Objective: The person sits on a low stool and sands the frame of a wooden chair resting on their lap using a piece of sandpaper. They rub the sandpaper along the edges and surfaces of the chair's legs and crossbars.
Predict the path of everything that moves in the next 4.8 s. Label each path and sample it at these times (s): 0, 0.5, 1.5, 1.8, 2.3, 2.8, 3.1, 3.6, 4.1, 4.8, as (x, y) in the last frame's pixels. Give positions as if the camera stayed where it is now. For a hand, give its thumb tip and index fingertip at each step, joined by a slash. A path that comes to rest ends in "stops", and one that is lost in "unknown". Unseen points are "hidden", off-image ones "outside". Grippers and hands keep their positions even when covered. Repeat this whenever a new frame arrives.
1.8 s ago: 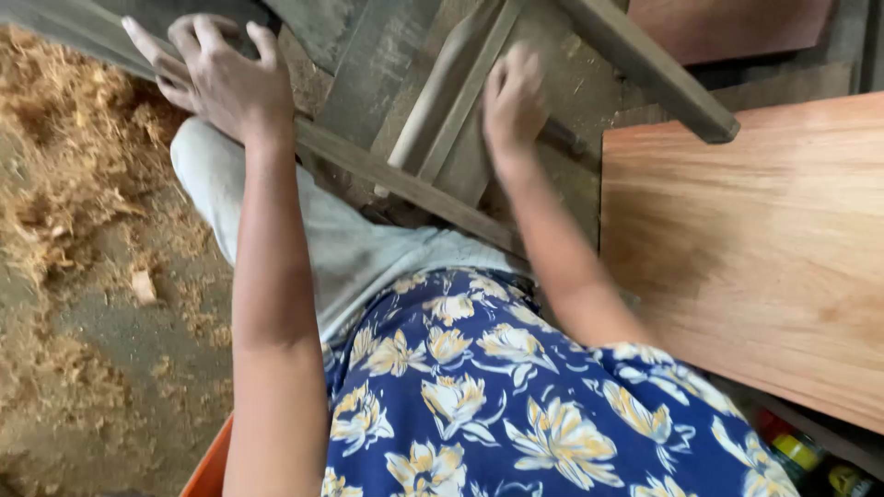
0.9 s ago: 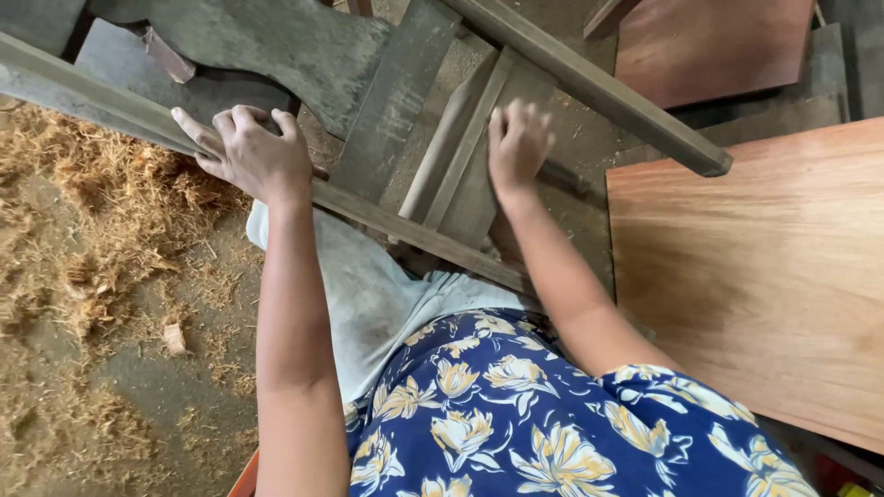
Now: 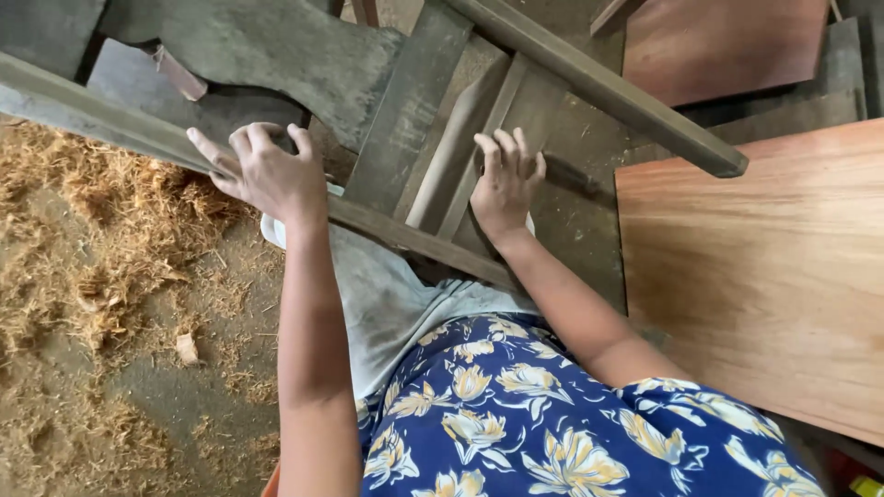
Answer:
folded reddish-brown sandpaper: (482, 157) (474, 186) (471, 184) (504, 111) (528, 100) (533, 122) (517, 154) (493, 158) (489, 137) (517, 118)
left hand: (292, 129)/(276, 135) (289, 129)/(275, 133) (297, 131)/(280, 138) (296, 128)/(279, 137) (291, 128)/(271, 132) (298, 127)/(281, 132) (300, 130)/(281, 135) (292, 128)/(276, 133) (288, 137)/(275, 143) (337, 167)/(318, 165)
right hand: (493, 165)/(481, 140) (482, 193)/(471, 179) (477, 186)/(471, 181) (513, 116)/(504, 101) (541, 107)/(534, 83) (538, 122)/(535, 108) (524, 160)/(514, 140) (504, 160)/(489, 146) (499, 144)/(486, 121) (519, 128)/(516, 104)

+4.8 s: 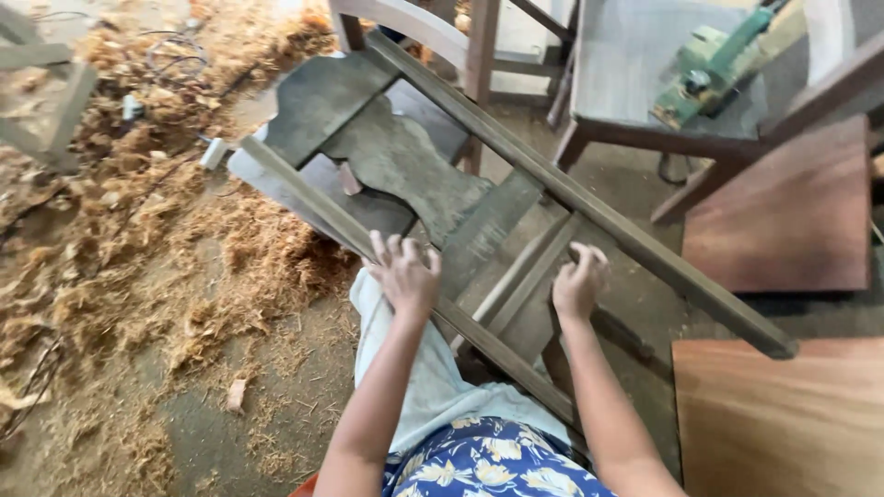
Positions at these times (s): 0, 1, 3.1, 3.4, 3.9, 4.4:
dark wooden chair back frame: (486, 232) (485, 233) (466, 256) (483, 243) (485, 233) (484, 230)
folded reddish-brown sandpaper: (573, 257) (538, 321) (508, 335) (519, 341) (518, 332) (544, 299)
left hand: (429, 256)/(417, 251) (533, 319)/(527, 317) (385, 206)/(334, 199) (374, 217)/(342, 205) (374, 216)/(349, 212) (375, 216)/(348, 209)
right hand: (574, 265)/(574, 246) (526, 321)/(531, 305) (497, 332)/(493, 326) (506, 341)/(509, 337) (505, 324)/(522, 331) (531, 285)/(547, 300)

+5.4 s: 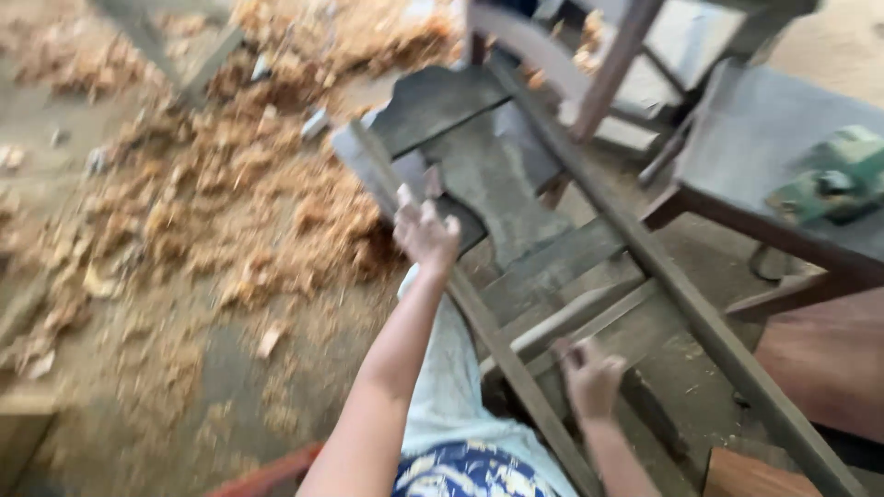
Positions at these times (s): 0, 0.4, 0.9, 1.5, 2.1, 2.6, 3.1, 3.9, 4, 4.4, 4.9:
folded reddish-brown sandpaper: (572, 355) (577, 362) (589, 353) (620, 311) (642, 308) (649, 318) (667, 304) (564, 358) (583, 344) (560, 347) (555, 363)
right hand: (557, 345)/(576, 352) (571, 345)/(587, 358) (578, 337)/(595, 350) (604, 304)/(618, 316) (631, 298)/(640, 312) (636, 309)/(646, 323) (661, 299)/(660, 315) (566, 337)/(572, 356) (577, 328)/(588, 344) (561, 330)/(567, 346) (549, 348)/(559, 360)

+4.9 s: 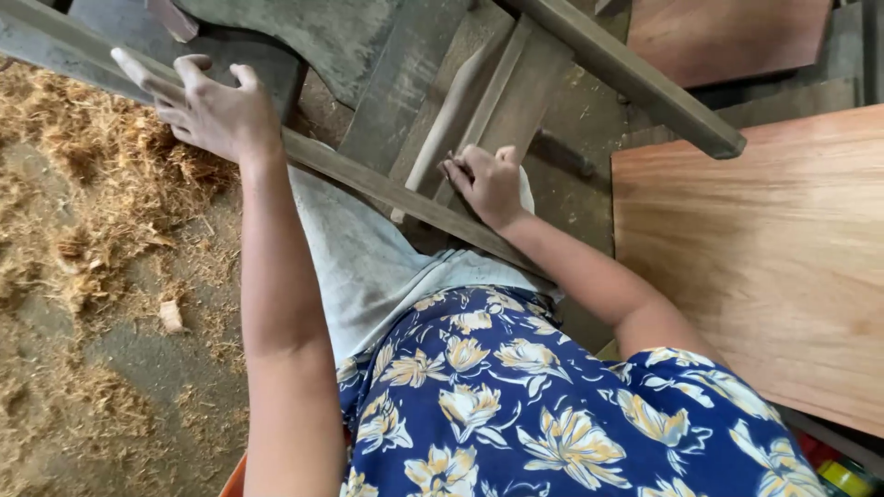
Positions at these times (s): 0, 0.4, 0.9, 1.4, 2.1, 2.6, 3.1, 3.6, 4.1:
folded reddish-brown sandpaper: (460, 168) (471, 153) (539, 28) (531, 52) (487, 140) (478, 133) (501, 124) (482, 106) (501, 135)
left hand: (232, 65)/(212, 66) (235, 65)/(218, 64) (229, 61)/(211, 59) (225, 64)/(204, 62) (229, 55)/(212, 59) (225, 57)/(211, 65) (222, 53)/(209, 61) (228, 40)/(207, 45) (233, 54)/(217, 57)
right hand: (447, 156)/(463, 162) (459, 142)/(477, 154) (527, 27)/(534, 46) (519, 52)/(528, 70) (479, 125)/(491, 145) (475, 113)/(481, 123) (508, 111)/(506, 117) (482, 109)/(496, 107) (494, 130)/(509, 124)

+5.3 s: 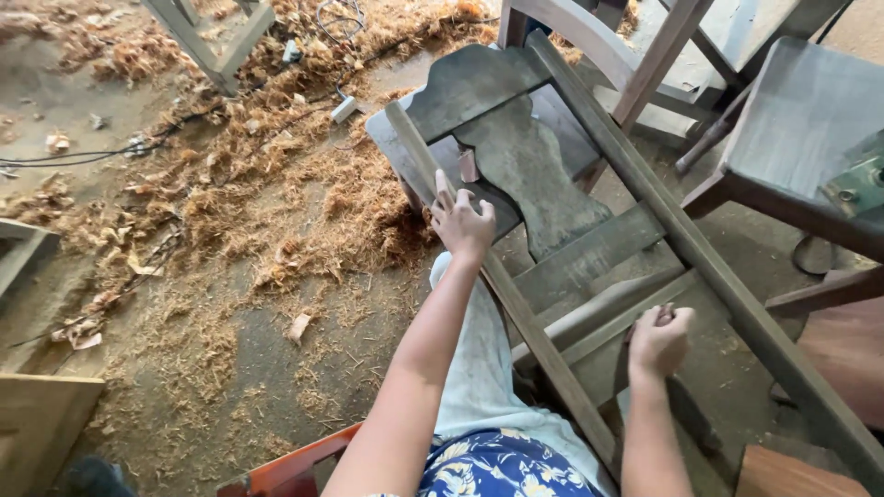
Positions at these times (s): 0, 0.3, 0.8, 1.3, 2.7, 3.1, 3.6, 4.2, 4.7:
folded reddish-brown sandpaper: (664, 316) (637, 343) (648, 329) hidden hidden (665, 315) (647, 327) (638, 332) (627, 365)
right hand: (658, 308)/(669, 315) (636, 331)/(650, 339) (648, 322)/(652, 332) (660, 304)/(666, 305) (694, 293)/(692, 295) (669, 308)/(668, 315) (651, 318)/(654, 325) (645, 323)/(655, 320) (630, 344)/(635, 365)

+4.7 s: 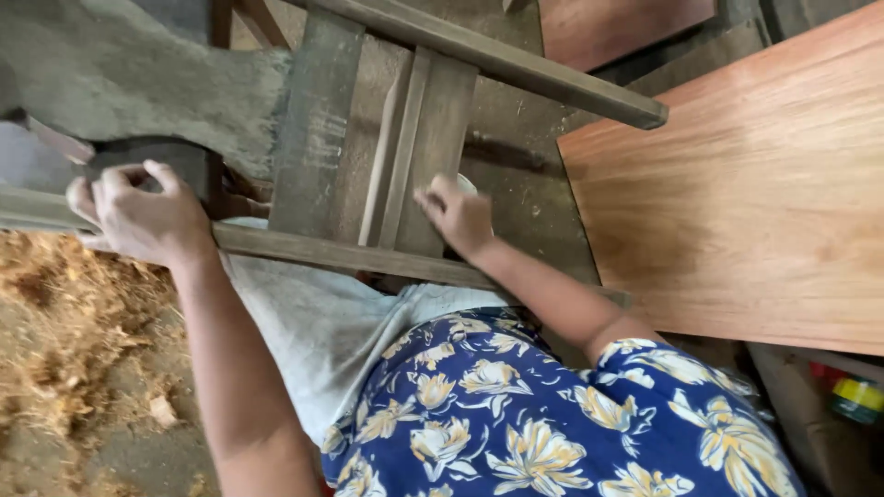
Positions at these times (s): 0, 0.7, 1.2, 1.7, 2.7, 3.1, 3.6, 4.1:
dark wooden chair back frame: (315, 124) (311, 127) (302, 152) (301, 155) (311, 127) (310, 128) (306, 119) (307, 119)
folded reddish-brown sandpaper: (432, 200) (464, 105) (452, 111) (465, 94) (459, 120) (459, 156) (455, 164) (459, 157)
left hand: (145, 165)/(132, 170) (144, 162)/(133, 164) (137, 162)/(124, 159) (147, 160)/(107, 160) (145, 169)/(134, 175) stops
right hand: (420, 180)/(438, 193) (452, 92)/(469, 103) (449, 91)/(465, 100) (462, 74)/(486, 74) (453, 104)/(453, 117) (449, 137)/(445, 158) (446, 138)/(447, 155) (455, 130)/(450, 139)

